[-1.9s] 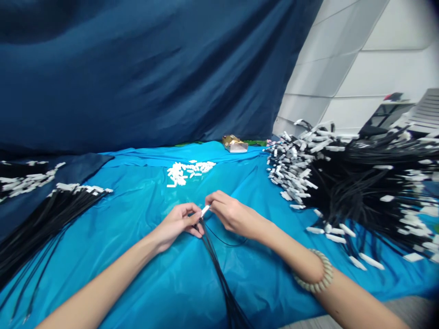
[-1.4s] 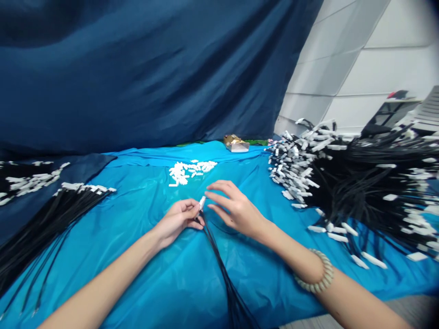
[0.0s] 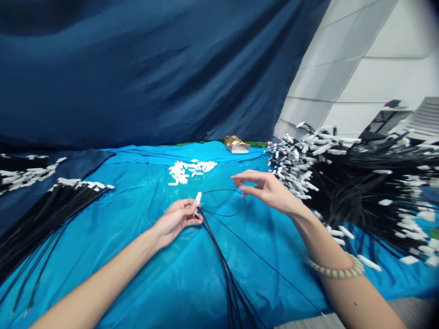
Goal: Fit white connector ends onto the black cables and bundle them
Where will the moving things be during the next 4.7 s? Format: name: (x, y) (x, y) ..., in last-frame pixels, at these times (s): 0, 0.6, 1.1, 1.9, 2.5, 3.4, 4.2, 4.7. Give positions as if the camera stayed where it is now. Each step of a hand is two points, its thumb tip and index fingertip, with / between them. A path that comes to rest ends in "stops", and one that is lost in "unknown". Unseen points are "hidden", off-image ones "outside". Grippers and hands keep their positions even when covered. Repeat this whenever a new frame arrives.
black cable bundle with white connectors: (213, 238) (212, 236) (213, 237) (217, 241) (217, 243) (218, 239) (219, 242) (220, 244)
left hand: (201, 205)/(199, 207) (200, 203)/(199, 205) (202, 205)/(200, 207) (206, 207)/(206, 211) (208, 208)/(205, 212) (206, 205)/(204, 210) (208, 209)/(206, 211) (211, 212)/(209, 214)
right hand: (240, 189)/(230, 179) (246, 176)/(241, 178) unknown

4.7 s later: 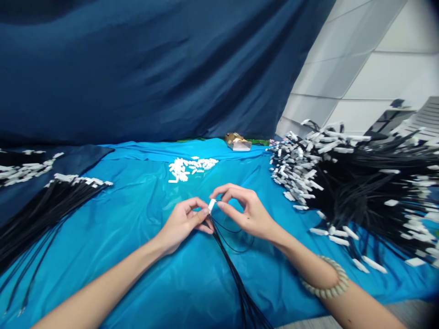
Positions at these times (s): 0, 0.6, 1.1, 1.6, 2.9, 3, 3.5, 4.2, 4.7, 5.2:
black cable bundle with white connectors: (222, 245) (221, 246) (220, 247) (215, 243) (209, 243) stops
left hand: (212, 211)/(210, 213) (212, 211)/(213, 213) (212, 211)/(212, 214) (206, 202)/(204, 210) (206, 205)/(205, 208) (207, 205)/(207, 207) (205, 203)/(206, 207) stops
right hand: (221, 206)/(222, 211) (220, 207)/(220, 211) (219, 206)/(219, 212) (214, 215)/(211, 205) (213, 222)/(207, 222) (211, 219)/(207, 218) (232, 186)/(230, 182) (227, 198)/(224, 198) stops

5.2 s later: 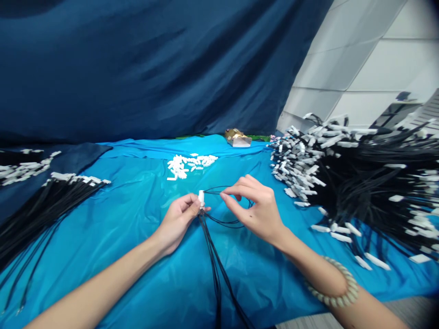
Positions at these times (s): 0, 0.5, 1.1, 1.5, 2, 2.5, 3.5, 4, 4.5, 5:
left hand: (203, 201)/(203, 207) (211, 210)/(207, 218) (204, 201)/(202, 210) (205, 201)/(202, 211) (201, 199)/(201, 205) (201, 198)/(200, 206) (202, 200)/(201, 208) (203, 201)/(201, 209) (208, 207)/(205, 214) (205, 201)/(203, 210)
right hand: (225, 195)/(224, 198) (220, 208)/(218, 213) (216, 223)/(204, 221) (211, 222)/(204, 223) (267, 157)/(263, 151) (220, 195)/(218, 200) (219, 200)/(217, 207) (219, 199)/(217, 207) (218, 205)/(222, 213) (218, 199)/(216, 195)

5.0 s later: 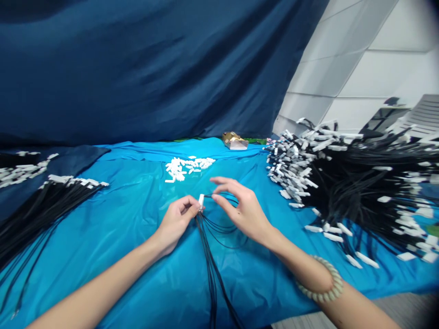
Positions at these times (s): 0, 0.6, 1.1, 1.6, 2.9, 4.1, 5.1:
left hand: (203, 203)/(200, 211) (197, 200)/(198, 201) (196, 198)/(197, 201) (198, 199)/(198, 206) (201, 203)/(200, 210) (207, 210)/(204, 219) (201, 204)/(201, 209)
right hand: (215, 200)/(213, 197) (205, 226)/(198, 228) (212, 213)/(206, 212) (257, 172)/(253, 159) (217, 203)/(215, 204) (217, 211)/(216, 216) (209, 228)/(203, 231)

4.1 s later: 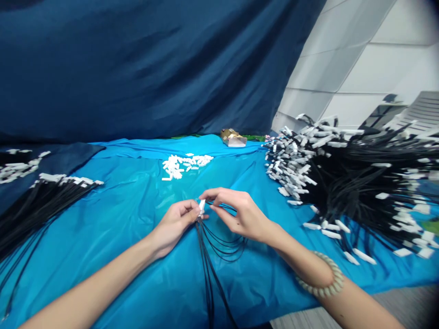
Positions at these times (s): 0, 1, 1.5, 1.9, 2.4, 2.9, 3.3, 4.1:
left hand: (204, 209)/(202, 218) (199, 202)/(199, 207) (197, 199)/(197, 206) (197, 199)/(196, 205) (197, 200)/(196, 207) (198, 200)/(196, 207) (202, 204)/(199, 211) (203, 205)/(200, 214)
right hand: (215, 209)/(214, 215) (207, 227)/(201, 230) (263, 158)/(257, 151) (216, 199)/(213, 203) (215, 198)/(213, 203) (215, 197)/(212, 204) (213, 205)/(216, 210) (212, 208)/(213, 214)

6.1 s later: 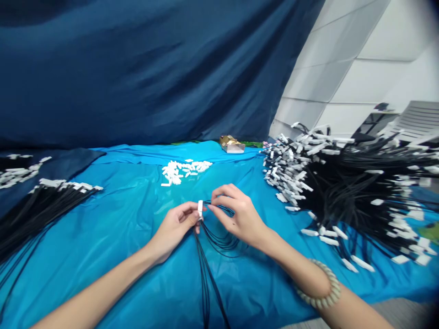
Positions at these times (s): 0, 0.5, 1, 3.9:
left hand: (202, 212)/(205, 212) (203, 210)/(203, 221) (199, 208)/(204, 218) (194, 199)/(197, 205)
right hand: (212, 208)/(212, 211) (208, 211)/(209, 212) (209, 212)/(206, 215) (252, 276)/(253, 227)

